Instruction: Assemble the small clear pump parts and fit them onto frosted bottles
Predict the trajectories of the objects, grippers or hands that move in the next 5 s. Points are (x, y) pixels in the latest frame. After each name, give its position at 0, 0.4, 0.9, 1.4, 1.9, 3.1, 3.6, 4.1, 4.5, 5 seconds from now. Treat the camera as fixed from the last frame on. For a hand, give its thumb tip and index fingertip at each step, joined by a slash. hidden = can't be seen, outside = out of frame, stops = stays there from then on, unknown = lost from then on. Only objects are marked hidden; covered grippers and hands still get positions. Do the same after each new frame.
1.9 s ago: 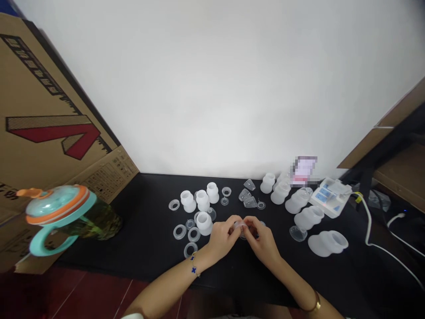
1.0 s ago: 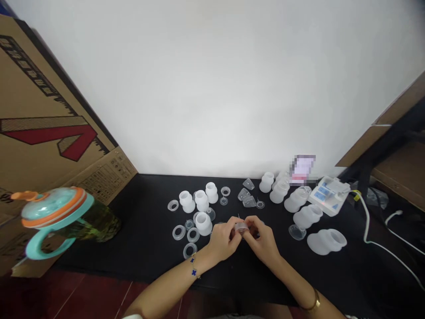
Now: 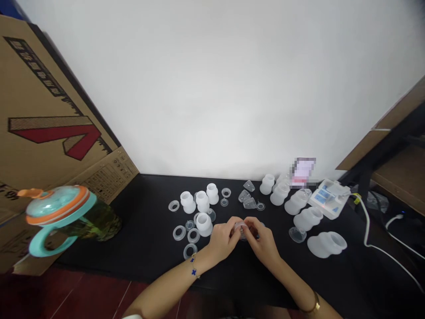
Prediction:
left hand: (239, 226)/(244, 224) (239, 231)/(243, 225) (239, 228)/(244, 224) (239, 227)/(244, 224) (239, 228)/(244, 223) (242, 232)/(243, 211) (248, 233)/(243, 219) (237, 223)/(241, 212) (245, 232)/(244, 213) (242, 228)/(240, 215)

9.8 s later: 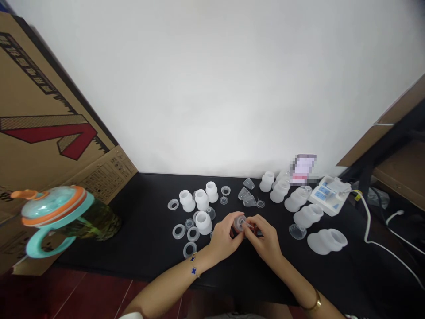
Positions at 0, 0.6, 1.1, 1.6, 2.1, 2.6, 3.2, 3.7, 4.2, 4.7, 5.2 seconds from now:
right hand: (246, 224)/(244, 227) (244, 226)/(244, 223) (244, 227)/(242, 223) (246, 225)/(245, 229) (245, 225)/(244, 228) (244, 228)/(241, 222) (244, 228)/(241, 220) (247, 229)/(245, 230) (246, 233)/(243, 227) (239, 231)/(243, 229) (240, 228)/(241, 219)

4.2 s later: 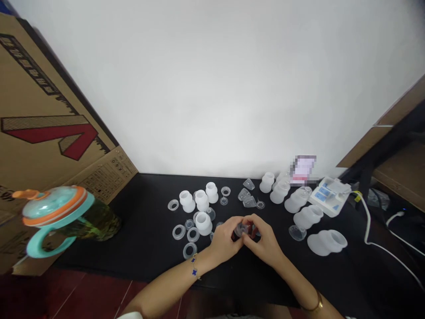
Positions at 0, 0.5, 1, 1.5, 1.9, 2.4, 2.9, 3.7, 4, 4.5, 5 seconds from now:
small clear round pump part: (241, 229) (242, 228) (242, 225) (243, 225) (244, 224) (241, 221) (243, 226) (240, 232) (242, 232) (243, 227) (247, 221)
left hand: (243, 234)/(248, 223) (242, 236)/(248, 218) (244, 232)/(242, 213) (242, 232)/(246, 216) (241, 232)/(246, 215) (243, 227)/(243, 209) (240, 223)/(248, 215) (240, 217)/(244, 213) (243, 221)/(244, 213) (241, 218)/(241, 212) (242, 223)/(242, 213)
right hand: (246, 233)/(243, 228) (239, 232)/(243, 230) (240, 229)/(241, 219) (242, 230)/(245, 224) (243, 229)/(247, 227) (242, 229)/(242, 217) (238, 233)/(245, 234) (239, 236)/(238, 230) (238, 238)/(246, 239) (240, 232)/(239, 221) (247, 222)/(244, 212)

